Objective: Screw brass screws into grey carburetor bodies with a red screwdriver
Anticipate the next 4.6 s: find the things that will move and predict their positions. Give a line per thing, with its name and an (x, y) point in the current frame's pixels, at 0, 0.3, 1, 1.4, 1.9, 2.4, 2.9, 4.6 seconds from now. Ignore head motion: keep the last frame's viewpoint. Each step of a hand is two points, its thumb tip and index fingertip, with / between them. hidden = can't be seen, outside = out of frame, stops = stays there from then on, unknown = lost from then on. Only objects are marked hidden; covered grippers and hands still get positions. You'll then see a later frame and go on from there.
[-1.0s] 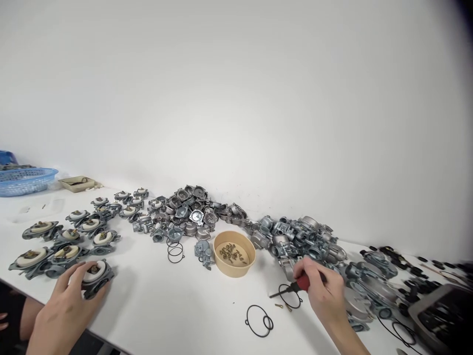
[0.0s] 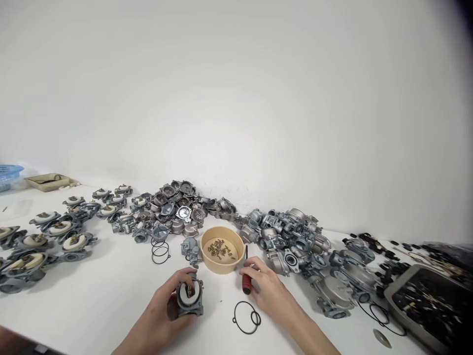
grey carburetor body with white float: (189, 297) (191, 299) (188, 300) (184, 300) (181, 305) (180, 303) (181, 302) (187, 297)
grey metal float bowl cover: hidden hidden hidden hidden (211, 213) (214, 234) (192, 273) (192, 291)
left hand: (189, 315)/(191, 291) (189, 324)/(194, 279) (194, 323)/(194, 281) (193, 317)/(190, 283) (186, 301)/(187, 283) (184, 304)/(185, 281) (187, 313)/(185, 288) (190, 311)/(186, 268)
right hand: (256, 284)/(239, 281) (247, 279)/(231, 275) (199, 215)/(201, 208) (200, 211)/(202, 212) (205, 207)/(207, 207) (214, 226)/(221, 232) (195, 277)/(195, 280) outside

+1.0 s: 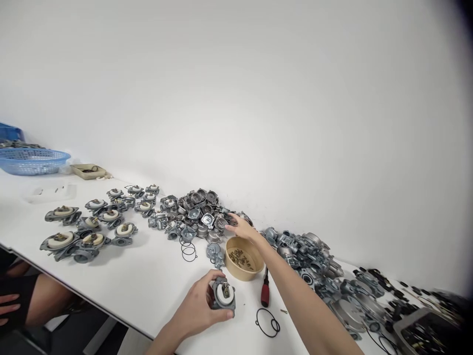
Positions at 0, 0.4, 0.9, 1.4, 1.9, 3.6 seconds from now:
grey metal float bowl cover: hidden hidden (233, 223) (244, 243) (232, 272) (225, 289)
left hand: (229, 315)/(225, 280) (229, 309)/(223, 281) (224, 294)/(220, 281) (223, 297)/(219, 278) (224, 305)/(219, 284) (225, 304)/(218, 268)
right hand: (226, 223)/(226, 217) (224, 220)/(224, 220) (229, 217)/(230, 217) (246, 236)/(250, 242) (234, 275)/(234, 278) outside

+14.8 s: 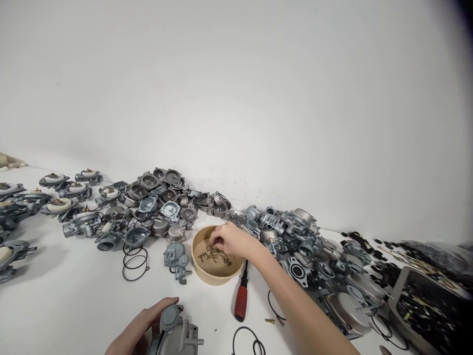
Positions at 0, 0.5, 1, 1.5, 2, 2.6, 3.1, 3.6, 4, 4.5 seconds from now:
red-handled screwdriver: (242, 295) (242, 295) (242, 295) (247, 297) (306, 281) (294, 279) (298, 279) stops
small brass screw: (270, 320) (270, 320) (270, 320) (270, 320) (270, 320) (270, 320) (269, 323) (268, 323) (261, 327) (249, 331)
right hand: (218, 246)/(209, 248) (218, 237)/(209, 239) (251, 259)/(241, 264) (259, 302)/(243, 302) (300, 271)/(305, 248) (287, 272)/(288, 249) (294, 268)/(297, 246) (294, 267)/(302, 245) (296, 265)/(307, 244) (296, 266)/(306, 246)

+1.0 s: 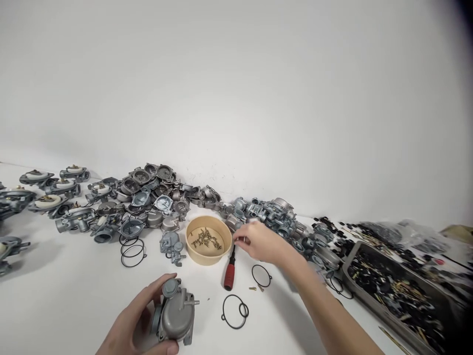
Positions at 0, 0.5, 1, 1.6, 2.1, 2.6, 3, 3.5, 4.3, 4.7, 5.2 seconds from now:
grey carburetor body with white float: hidden (174, 315) (176, 314) (176, 314) (176, 314) (176, 314) (176, 314) (179, 314) (182, 317) stops
red-handled screwdriver: (230, 270) (235, 271) (279, 251) (270, 251) (273, 250) (276, 249) (276, 248) (273, 247) (271, 252) (265, 256) (256, 259)
small brass screw: (253, 288) (253, 288) (253, 288) (253, 288) (252, 290) (251, 290) (245, 293) (236, 296) (221, 302) (208, 308) (198, 309)
right hand: (238, 240)/(229, 245) (244, 273)/(231, 275) (275, 244)/(279, 226) (266, 247)/(267, 229) (270, 243)/(273, 225) (271, 242)/(277, 225) (272, 240)/(280, 223) (271, 240)/(280, 225) (271, 245)/(279, 230) (268, 249)/(274, 234) (260, 253)/(265, 237)

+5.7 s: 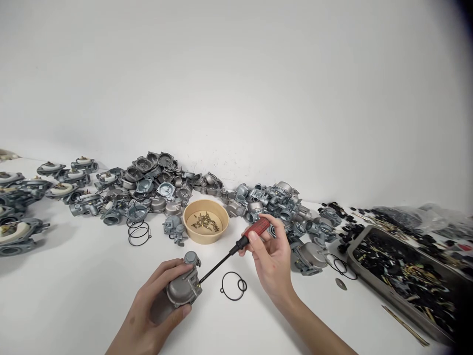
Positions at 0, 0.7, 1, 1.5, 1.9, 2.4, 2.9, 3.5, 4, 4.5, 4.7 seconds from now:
red-handled screwdriver: (248, 237) (246, 236) (245, 236) (285, 232) (269, 234) (276, 230) (280, 226) (257, 239) (250, 243) (247, 243) (245, 243)
small brass screw: (261, 267) (261, 267) (261, 267) (261, 267) (261, 267) (259, 273) (248, 281) (214, 306) (202, 303) (197, 304) (197, 303)
left hand: (188, 295)/(191, 269) (187, 294)/(191, 268) (186, 295)/(190, 267) (185, 300)/(185, 274) (181, 302)/(183, 277) (178, 308)/(174, 261) (180, 303)/(176, 260) (187, 312)/(180, 261) stops
right hand: (251, 231)/(258, 217) (248, 229)/(255, 218) (246, 230)/(253, 218) (274, 225)/(283, 210) (263, 229)/(263, 215) (270, 224)/(274, 209) (273, 219)/(282, 206) (256, 229)/(263, 217) (251, 234)/(260, 221) (247, 235)/(256, 221) (247, 235)/(254, 222)

